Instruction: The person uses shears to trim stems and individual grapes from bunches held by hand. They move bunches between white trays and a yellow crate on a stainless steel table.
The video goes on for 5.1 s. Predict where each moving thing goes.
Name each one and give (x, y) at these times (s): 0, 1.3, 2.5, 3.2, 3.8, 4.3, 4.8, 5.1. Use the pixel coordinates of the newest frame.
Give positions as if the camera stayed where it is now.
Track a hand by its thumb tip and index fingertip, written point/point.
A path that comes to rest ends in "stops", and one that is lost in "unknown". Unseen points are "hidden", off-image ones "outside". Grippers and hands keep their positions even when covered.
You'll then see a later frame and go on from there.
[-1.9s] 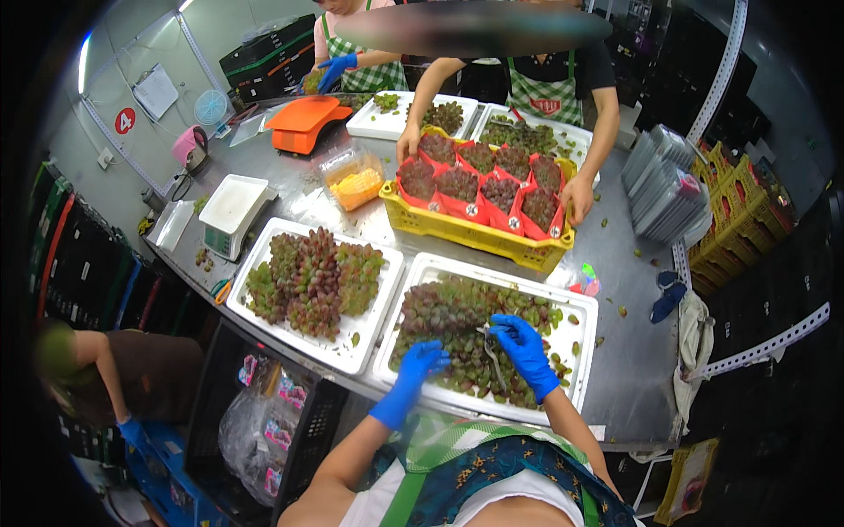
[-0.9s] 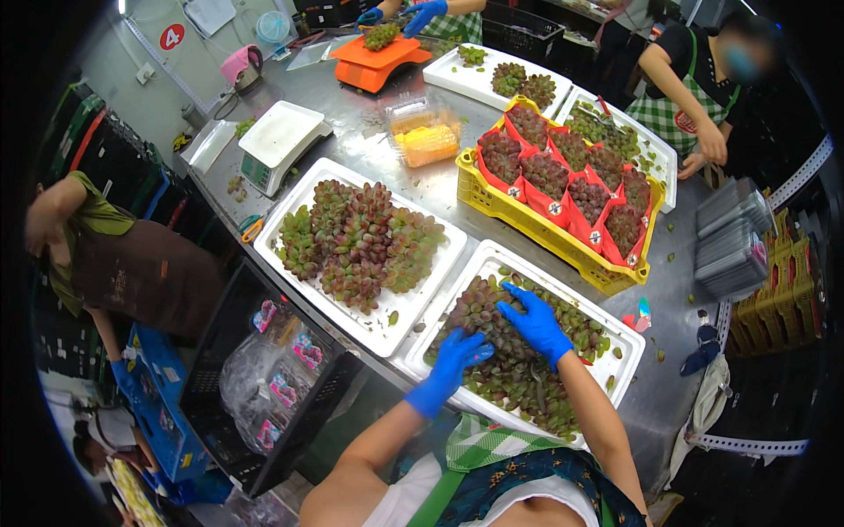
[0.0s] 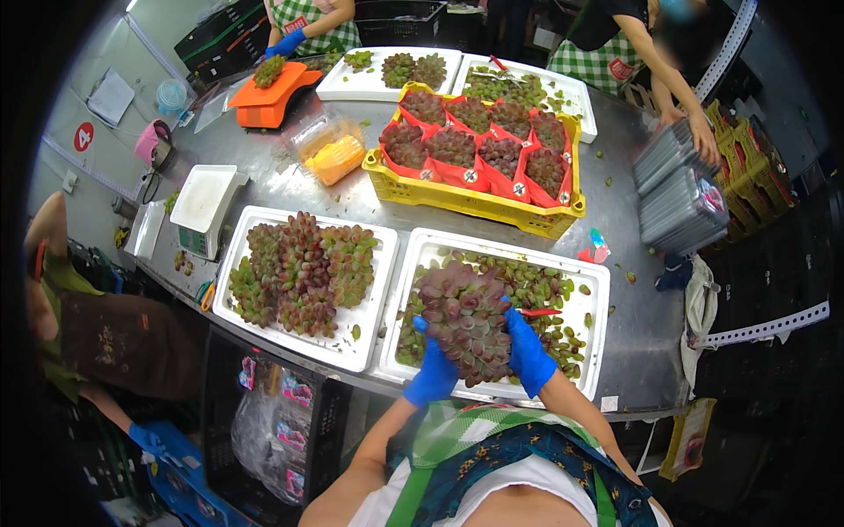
large red-green grape bunch: (466, 320) (474, 316) (460, 328) (432, 338) (435, 343) (419, 347) (430, 357) (439, 359)
red-handled metal shears: (533, 312) (527, 313) (530, 335) (522, 345) (524, 341) (509, 349) stops
left hand: (436, 330)/(466, 316) (447, 313)/(452, 296) (435, 320)/(445, 313) (406, 313)/(443, 298) (422, 324)/(449, 308) (419, 347)/(438, 321) (456, 388)/(465, 346) (458, 380)/(469, 347)
right hand: (501, 302)/(480, 300) (532, 340)/(539, 296) (550, 361)/(542, 322) (535, 377)/(529, 330) (541, 369)/(535, 326) (541, 377)/(532, 332) (545, 371)/(536, 328) (542, 360)/(532, 322)

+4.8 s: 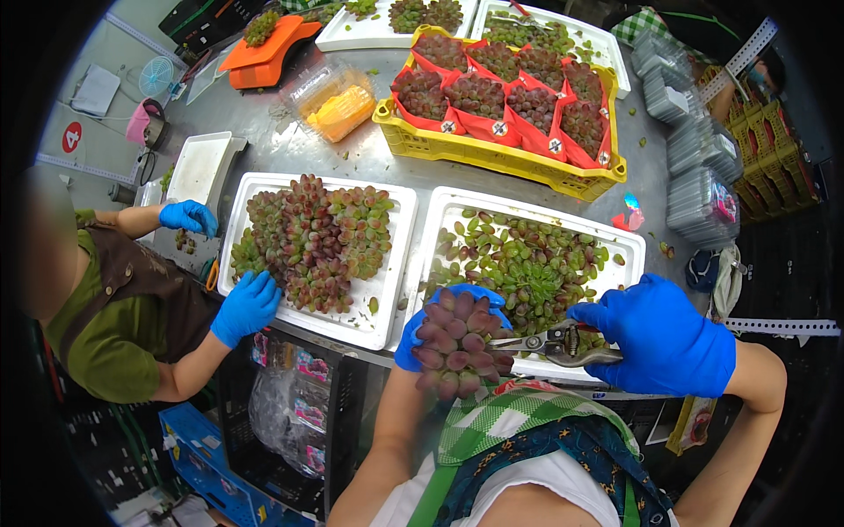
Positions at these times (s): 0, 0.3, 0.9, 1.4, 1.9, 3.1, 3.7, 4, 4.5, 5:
large red-green grape bunch: (460, 343) (469, 342) (479, 339) (475, 333) (440, 324) (455, 325) (490, 296) (504, 290) (497, 302) hidden
red-handled metal shears: (554, 343) (552, 335) (553, 332) (573, 315) (576, 324) (550, 325) (537, 282) (556, 268) (546, 277) (570, 295)
left hand: (486, 373)/(497, 326) (488, 362)/(500, 325) (477, 315)/(492, 299) (448, 302)/(485, 289) (435, 298)/(462, 292) (436, 294)/(468, 275) (444, 275)/(479, 267) (466, 280)/(467, 270) (451, 292)/(491, 277) unknown
right hand: (594, 372)/(587, 321) (588, 356)/(581, 311) (587, 350)/(576, 311) (599, 339)/(591, 299) (590, 354)/(591, 312) (570, 359)/(570, 312) (524, 312)/(531, 272) (540, 293)/(530, 275) (536, 308)/(522, 290) (562, 332)/(572, 271)

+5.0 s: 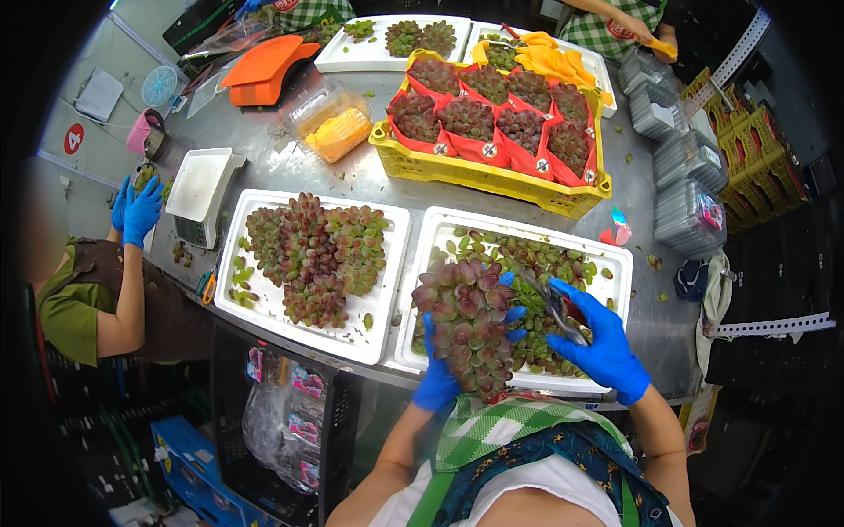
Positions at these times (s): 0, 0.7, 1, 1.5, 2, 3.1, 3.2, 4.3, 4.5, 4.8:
large red-green grape bunch: hidden hidden hidden hidden hidden (473, 327) (473, 327) (501, 327) stops
red-handled metal shears: (557, 306) (557, 326) (555, 324) (558, 313) (554, 319) (527, 323) (527, 321) (559, 311) (560, 317) (555, 323)
right hand: (549, 341)/(558, 282) (580, 362)/(580, 308) (584, 361)/(588, 303) (586, 348)/(584, 297) (579, 356)/(579, 303) (563, 356)/(556, 298) (563, 354)/(556, 297) (591, 342)/(586, 292) (592, 346)/(586, 296) (594, 350)/(584, 300)

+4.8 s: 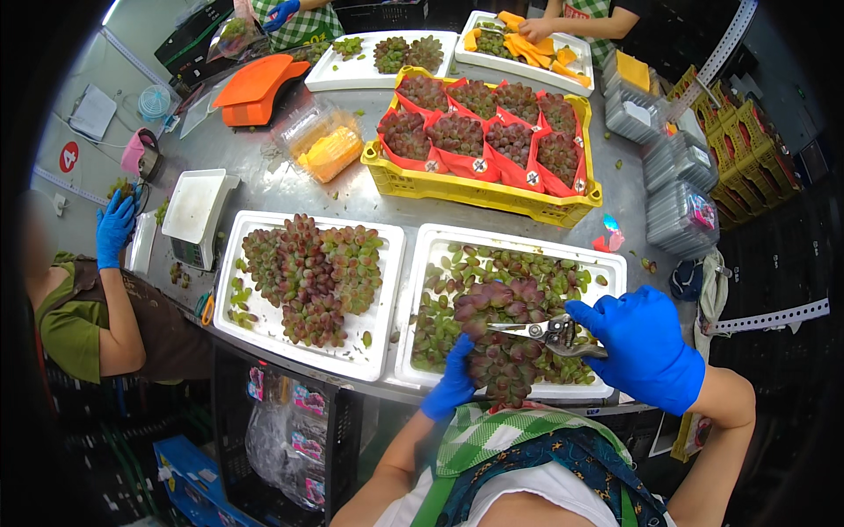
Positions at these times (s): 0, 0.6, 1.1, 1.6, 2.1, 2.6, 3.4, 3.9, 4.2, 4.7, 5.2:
large red-green grape bunch: (501, 339) (497, 319) (502, 320) (495, 324) (502, 322) (514, 335) (521, 338) (522, 339) (509, 338) (481, 324) (485, 325)
red-handled metal shears: (551, 333) (565, 305) (557, 298) (548, 292) (576, 313) (575, 332) (585, 346) (579, 343) (586, 324) (567, 321) (539, 327)
left hand: (463, 335)/(492, 323) (460, 311)/(500, 303) (476, 320)/(470, 298) (436, 316)/(445, 282) (469, 315)/(480, 293) (483, 312)/(508, 292) (481, 314)/(513, 307) (481, 317)/(518, 311) (470, 330)/(493, 311) (459, 343)/(475, 312) (444, 321)/(472, 298)
right hand: (591, 358)/(578, 310) (564, 345)/(565, 300) (541, 332)/(535, 308) (541, 328)/(520, 314) (567, 349)/(576, 291) (630, 313)/(602, 286) (617, 338)/(600, 308) (617, 331)/(594, 304) (631, 326)/(621, 295) (550, 362)/(559, 316) (520, 369)/(545, 310)

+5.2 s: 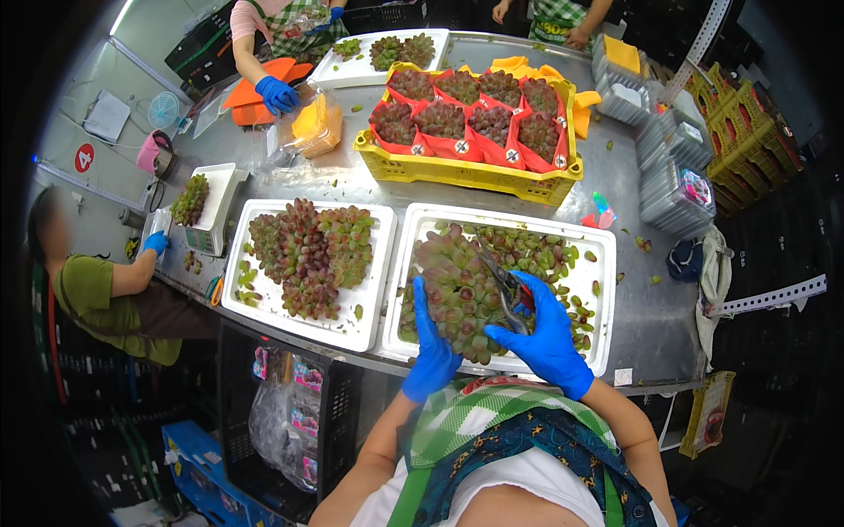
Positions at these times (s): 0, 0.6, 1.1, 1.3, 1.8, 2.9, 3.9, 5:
large red-green grape bunch: (462, 292) (464, 287) (469, 293) (463, 292) (468, 294) (465, 291) (484, 299) (473, 296)
red-handled metal shears: (506, 289) (473, 319) (525, 291) (543, 313) (536, 316) (525, 325) (518, 311) (536, 328)
left hand: (421, 287)/(451, 268) (424, 303)/(435, 289) (423, 280)/(462, 268) (414, 280)/(447, 267) (426, 281)/(472, 270) (421, 309)/(457, 271) (442, 284)/(475, 279) (427, 289)/(456, 275)
right hand: (488, 330)/(514, 272) (485, 344)/(496, 288) (521, 329)/(521, 277) (574, 325)/(559, 282) (584, 307)/(555, 278) (550, 346)/(536, 303) (513, 339)/(512, 304) (574, 337)/(557, 301)

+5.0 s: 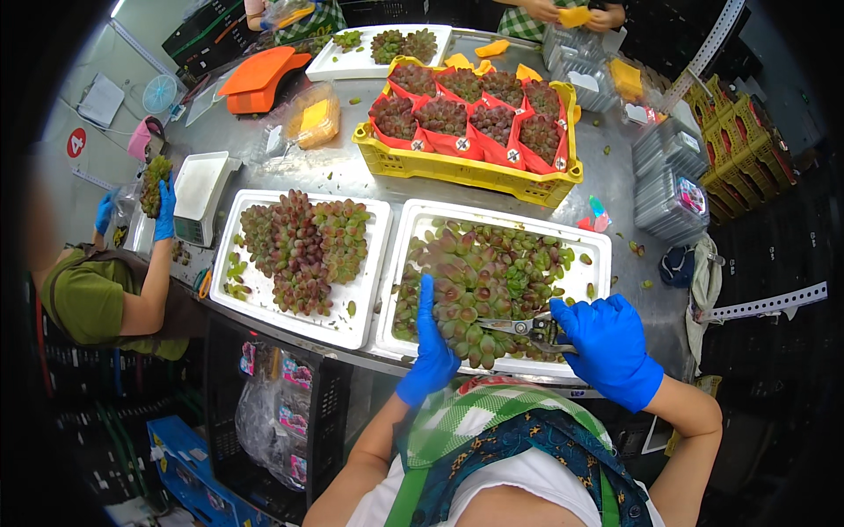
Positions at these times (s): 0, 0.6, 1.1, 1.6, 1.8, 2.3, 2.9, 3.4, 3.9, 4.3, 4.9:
large red-green grape bunch: (472, 295) (450, 288) (444, 295) (469, 297) (460, 304) (458, 311) (464, 310) (451, 309) (452, 305) (454, 302) (456, 298)
red-handled metal shears: (537, 329) (559, 310) (569, 317) (542, 295) (560, 300) (548, 292) (549, 282) (558, 288) (563, 279) (547, 300) (536, 306)
left hand: (427, 287)/(455, 274) (417, 282)/(446, 273) (455, 356)/(448, 319) (417, 286)/(462, 273) (417, 288)/(472, 275) (414, 294)/(462, 280) stops
right hand: (574, 338)/(559, 303) (573, 333)/(578, 300) (567, 341)/(578, 318) (518, 328)/(532, 278) (554, 328)/(565, 281) (582, 312)/(568, 267) (591, 277)/(591, 273) (607, 292)/(596, 269) (610, 284)/(598, 257) (584, 328)/(577, 283) (524, 339)/(529, 293)

